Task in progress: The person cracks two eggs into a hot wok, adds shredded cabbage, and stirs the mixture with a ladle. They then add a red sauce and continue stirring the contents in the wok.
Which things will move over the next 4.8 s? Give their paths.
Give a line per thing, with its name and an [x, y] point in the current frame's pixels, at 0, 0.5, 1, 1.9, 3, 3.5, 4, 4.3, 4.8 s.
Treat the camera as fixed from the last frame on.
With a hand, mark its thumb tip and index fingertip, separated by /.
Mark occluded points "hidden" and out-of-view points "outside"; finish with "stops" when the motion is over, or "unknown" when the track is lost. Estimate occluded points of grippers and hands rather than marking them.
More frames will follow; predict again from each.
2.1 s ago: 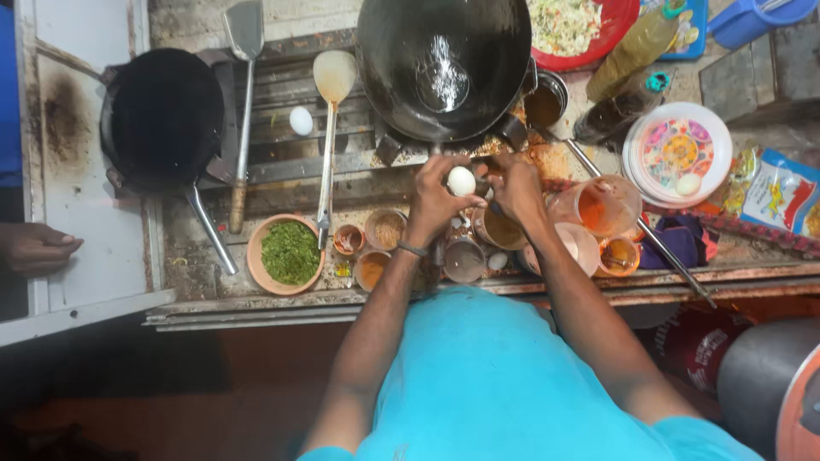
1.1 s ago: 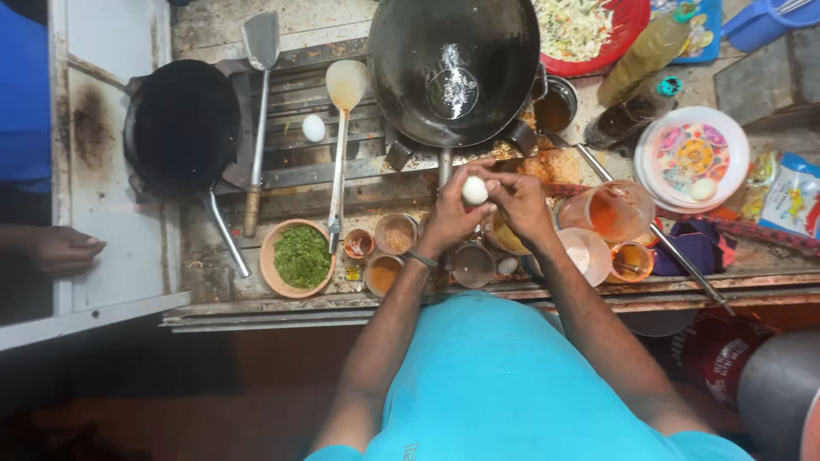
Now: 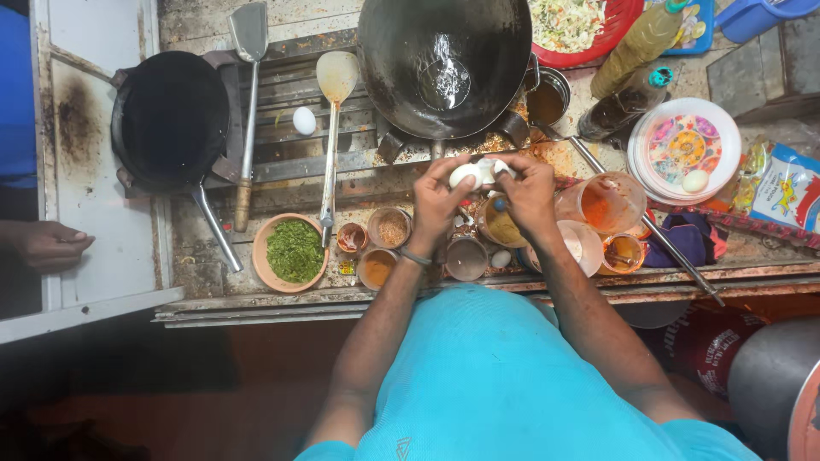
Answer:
white boiled egg: [464, 178] [450, 188] [454, 189] [710, 157] [696, 177] stops
large wok with wooden handle: [443, 58] [443, 58] [443, 58] [443, 58] [443, 58] [443, 58] [467, 77] [454, 71] [453, 68]
handful of shredded cabbage: hidden hidden hidden hidden hidden hidden hidden [554, 31] [499, 28]
left hand: [473, 180]/[467, 154] [440, 188]/[448, 153] [451, 197]/[447, 145] [398, 209]/[394, 202] [315, 124]/[302, 92] [414, 183]/[379, 158] [452, 226]/[447, 211] [440, 208]/[441, 210] [445, 215]/[444, 215]
right hand: [496, 172]/[487, 161] [484, 183]/[482, 164] [474, 183]/[476, 169] [694, 152]/[721, 138] [631, 169]/[641, 158] [559, 2]/outside [546, 21]/[534, 8] [547, 25]/[537, 12] [501, 18]/[485, 1]

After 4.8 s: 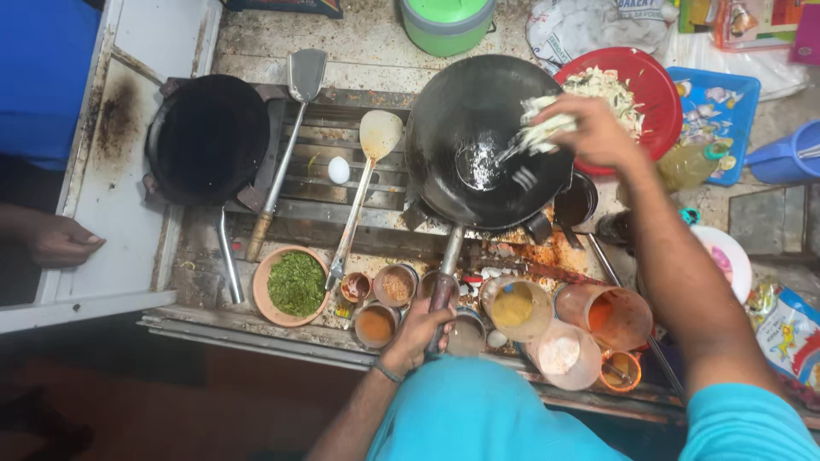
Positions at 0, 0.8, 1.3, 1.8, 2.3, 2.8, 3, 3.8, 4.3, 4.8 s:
large wok with wooden handle: [489, 142] [491, 140] [490, 144] [501, 150] [504, 150] [518, 153] [519, 149] [502, 173] [498, 182] [510, 201]
handful of shredded cabbage: [543, 125] [501, 176] stops
left hand: [454, 313]/[453, 312] [444, 312]/[444, 309] [419, 305]/[424, 299] [408, 321]/[415, 301] [396, 304]/[402, 284] [419, 310]/[430, 291] [441, 316]/[452, 313] [387, 293]/[399, 279] [350, 279]/[355, 259] [396, 308]/[398, 279]
right hand: [550, 140]/[538, 121] [534, 136]/[519, 128] [670, 94]/[685, 56] [630, 268]/[633, 260] [485, 375]/[482, 365] [696, 375]/[701, 368] [700, 386]/[700, 385] [580, 341]/[585, 338] [371, 330]/[371, 307] [429, 339]/[427, 318]

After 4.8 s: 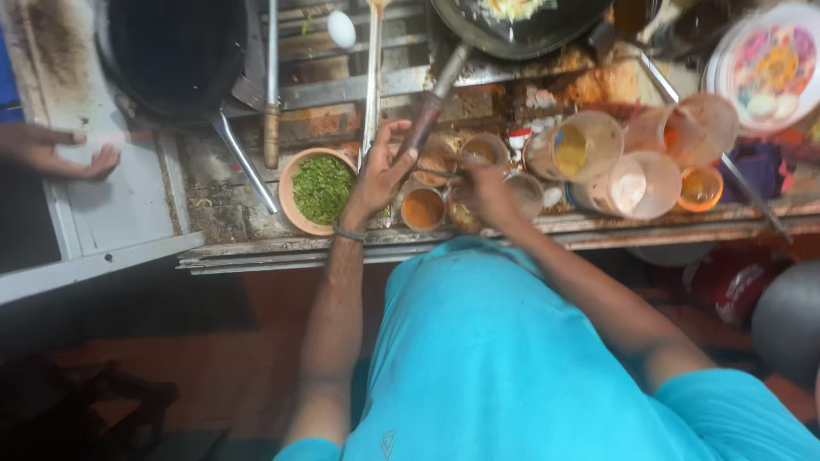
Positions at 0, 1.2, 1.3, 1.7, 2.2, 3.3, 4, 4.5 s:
large wok with wooden handle: [518, 10] outside outside outside outside outside outside outside
long steel ladle: [373, 67] [373, 67] [373, 67] [373, 67] [373, 67] [513, 3] [547, 18] [537, 23]
small steel spoon: [438, 173] [503, 202] [523, 187] outside [525, 184] hidden hidden hidden
left hand: [415, 155]/[410, 127] [435, 146]/[443, 132] [440, 148]/[451, 132] [458, 136]/[462, 130] [458, 148]/[461, 139] [522, 182]/[511, 171] [498, 155]/[493, 154] [520, 152]/[515, 151]
right hand: [458, 194]/[451, 172] [536, 214]/[533, 216] [561, 209]/[559, 206] [566, 32]/[569, 36] [552, 200]/[552, 202] [506, 129]/[521, 96] [576, 63]/[586, 43] [578, 96]/[578, 82]

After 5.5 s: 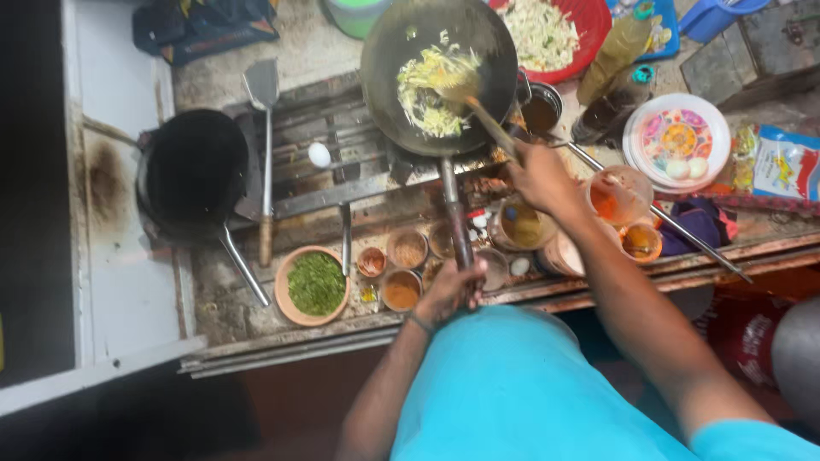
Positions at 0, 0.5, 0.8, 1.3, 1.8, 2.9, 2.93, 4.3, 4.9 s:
long steel ladle: [487, 122] [493, 145] [487, 142] [476, 116] [498, 98] [512, 129] [497, 129] [480, 117] [480, 120]
left hand: [483, 267]/[479, 271] [477, 314]/[482, 304] [465, 317]/[470, 306] [465, 307]/[470, 292] [413, 235]/[485, 175] [382, 268]/[440, 210] [383, 269]/[442, 210] [468, 239]/[470, 234] [463, 244]/[472, 241]
right hand: [517, 168]/[519, 153] [503, 179]/[505, 156] [500, 176]/[505, 152] [499, 166]/[507, 147] [543, 142]/[533, 140] [569, 154]/[571, 148] [553, 156]/[553, 146] [515, 172]/[517, 161] [523, 171]/[524, 151]

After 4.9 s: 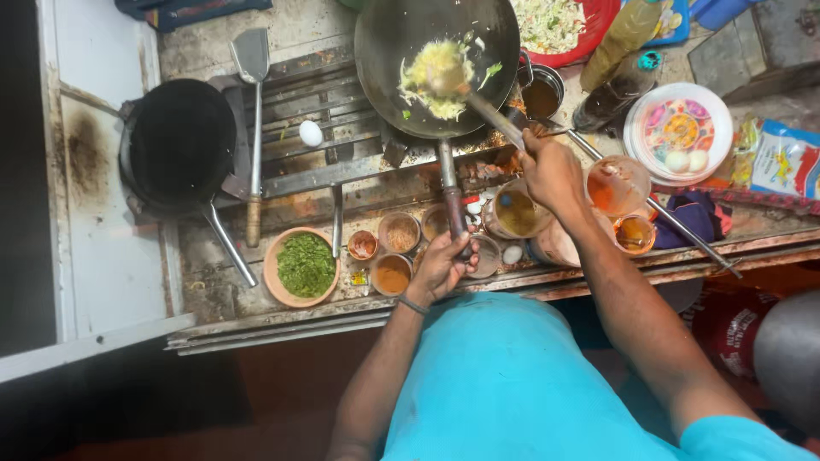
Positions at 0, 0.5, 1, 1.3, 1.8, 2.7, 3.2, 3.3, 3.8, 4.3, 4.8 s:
large wok with wooden handle: [437, 56] [440, 63] [437, 78] [437, 74] [440, 61] [446, 57] [445, 57] [446, 56] [470, 64] [478, 61] [469, 65]
long steel ladle: [486, 110] [485, 134] [489, 132] [494, 134] [477, 111] [488, 107] [472, 128] [482, 105] [477, 125] [482, 130] [482, 130]
left hand: [463, 238]/[473, 235] [461, 238]/[470, 237] [467, 241]/[468, 237] [470, 225]/[469, 226] [470, 225]/[466, 230] [468, 227]/[464, 224] [466, 229]/[464, 228] [467, 228]/[463, 226] [448, 232]/[445, 228] stops
right hand: [529, 166]/[530, 144] [513, 170]/[515, 148] [511, 172]/[516, 153] [513, 178]/[516, 163] [506, 180]/[515, 166] [507, 177]/[516, 159] [505, 177]/[510, 160] [504, 173]/[500, 164] [477, 193]/[493, 162] [651, 246]/[684, 241] [662, 262]/[654, 258]

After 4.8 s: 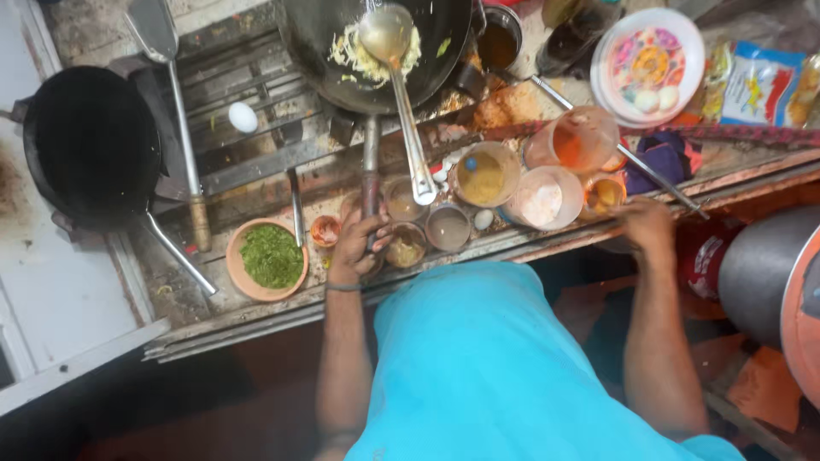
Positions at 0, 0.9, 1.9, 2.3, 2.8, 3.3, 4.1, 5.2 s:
large wok with wooden handle: [374, 28] [354, 32] [354, 32] [354, 32] [354, 32] [354, 32] [356, 31] [365, 27]
long steel ladle: [402, 97] [384, 107] [345, 141] [368, 134] [383, 139] [419, 95] [398, 78] [417, 119]
orange-stained spoon: [605, 205] [497, 59] [546, 90] [619, 206] [608, 193] hidden hidden hidden
left hand: [385, 220]/[382, 211] [414, 169]/[421, 171] [375, 219]/[391, 227] [404, 209]/[419, 219] [417, 215]/[435, 221] [469, 260]/[448, 221] [410, 210]/[401, 209] [409, 209]/[403, 205]
right hand: [622, 205]/[614, 201] [530, 117]/[525, 111] [587, 142]/[582, 128] [650, 223]/[648, 226] [628, 190]/[628, 189] [453, 173]/[453, 163] [441, 126]/[439, 114] [445, 161]/[441, 141]

